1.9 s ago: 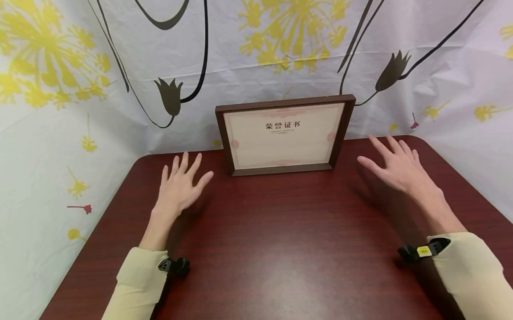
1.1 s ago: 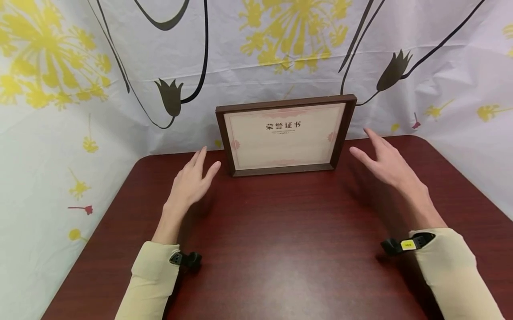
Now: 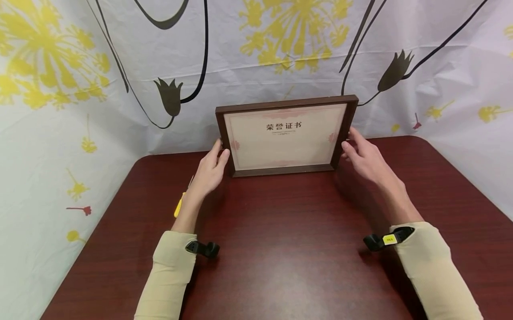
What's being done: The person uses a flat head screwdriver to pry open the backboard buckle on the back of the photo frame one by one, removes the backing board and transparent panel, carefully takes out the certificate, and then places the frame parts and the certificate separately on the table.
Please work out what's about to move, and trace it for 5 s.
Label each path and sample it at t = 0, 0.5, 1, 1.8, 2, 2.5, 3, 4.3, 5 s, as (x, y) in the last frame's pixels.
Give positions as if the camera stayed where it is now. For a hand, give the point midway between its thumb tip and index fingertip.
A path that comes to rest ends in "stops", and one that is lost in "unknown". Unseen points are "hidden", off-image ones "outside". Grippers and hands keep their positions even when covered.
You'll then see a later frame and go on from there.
brown wooden photo frame: (285, 138) (285, 142) (287, 147) (290, 156) (290, 159) (293, 167) (291, 177) (291, 194) (292, 199)
left hand: (229, 144) (224, 142) (223, 147) (227, 157) (227, 163) (228, 176) (228, 180) (233, 196) (234, 203)
right hand: (349, 134) (353, 137) (359, 144) (364, 156) (363, 160) (366, 162) (359, 163) (349, 187) (350, 193)

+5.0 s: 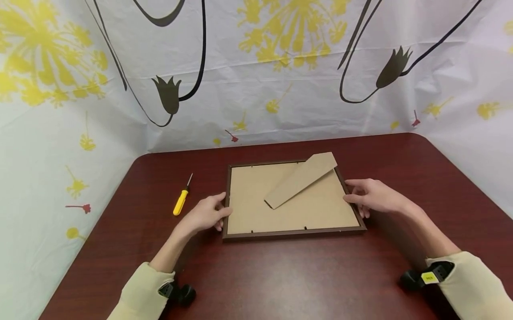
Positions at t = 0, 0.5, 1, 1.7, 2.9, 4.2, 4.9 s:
left hand: (233, 201) (234, 184) (232, 193) (230, 183) (228, 189) (233, 195) (244, 198)
right hand: (348, 190) (352, 195) (351, 192) (355, 196) (352, 197) (341, 206) (336, 213)

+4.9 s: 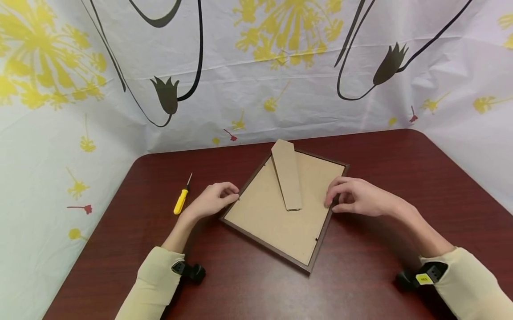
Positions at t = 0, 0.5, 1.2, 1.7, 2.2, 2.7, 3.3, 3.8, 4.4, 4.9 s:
yellow-handled flat head screwdriver: (184, 194) (184, 194) (184, 194) (184, 194) (184, 194) (183, 194) (183, 195) (183, 194) (187, 182) (201, 174)
left hand: (243, 196) (243, 202) (252, 197) (252, 200) (251, 199) (225, 184) (191, 183) (188, 196) (190, 184) (207, 175)
right hand: (335, 209) (336, 212) (338, 195) (332, 186) stops

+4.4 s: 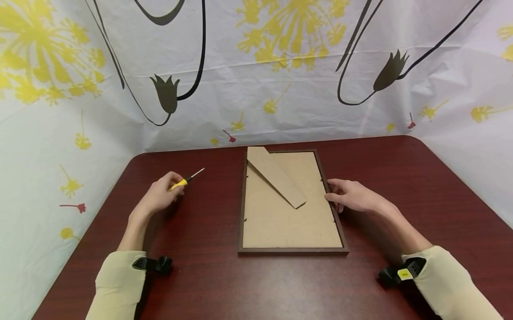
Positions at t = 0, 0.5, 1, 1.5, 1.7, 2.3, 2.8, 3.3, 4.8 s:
yellow-handled flat head screwdriver: (184, 182) (200, 174) (223, 176) (246, 177) (257, 177) (280, 177) (291, 178) (301, 177) (314, 167)
left hand: (187, 185) (205, 176) (229, 178) (251, 180) (262, 180) (284, 178) (295, 178) (304, 178) (321, 168)

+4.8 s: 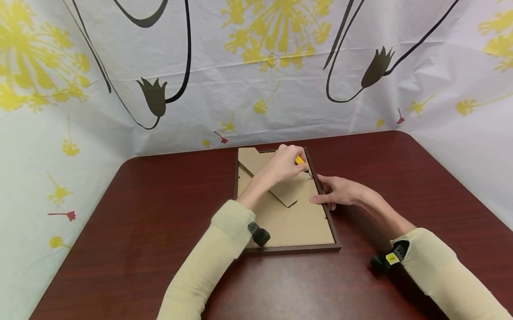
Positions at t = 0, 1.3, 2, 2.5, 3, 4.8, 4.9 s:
yellow-handled flat head screwdriver: (304, 165) (293, 174) (288, 194) (294, 206) (301, 209) (332, 198) (329, 198)
left hand: (311, 166) (299, 174) (294, 195) (299, 207) (305, 211) (336, 200) (335, 201)

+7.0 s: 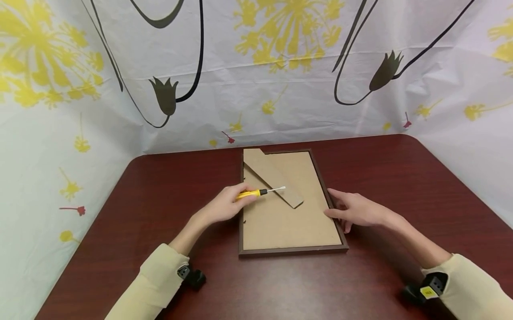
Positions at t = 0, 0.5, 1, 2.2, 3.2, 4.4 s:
yellow-handled flat head screwdriver: (260, 192) (264, 199) (279, 216) (251, 197) (239, 191) (250, 199)
left hand: (263, 198) (265, 204) (277, 221) (252, 203) (239, 196) (248, 207)
right hand: (330, 199) (331, 198) (333, 184) (348, 187) (346, 195) (340, 187)

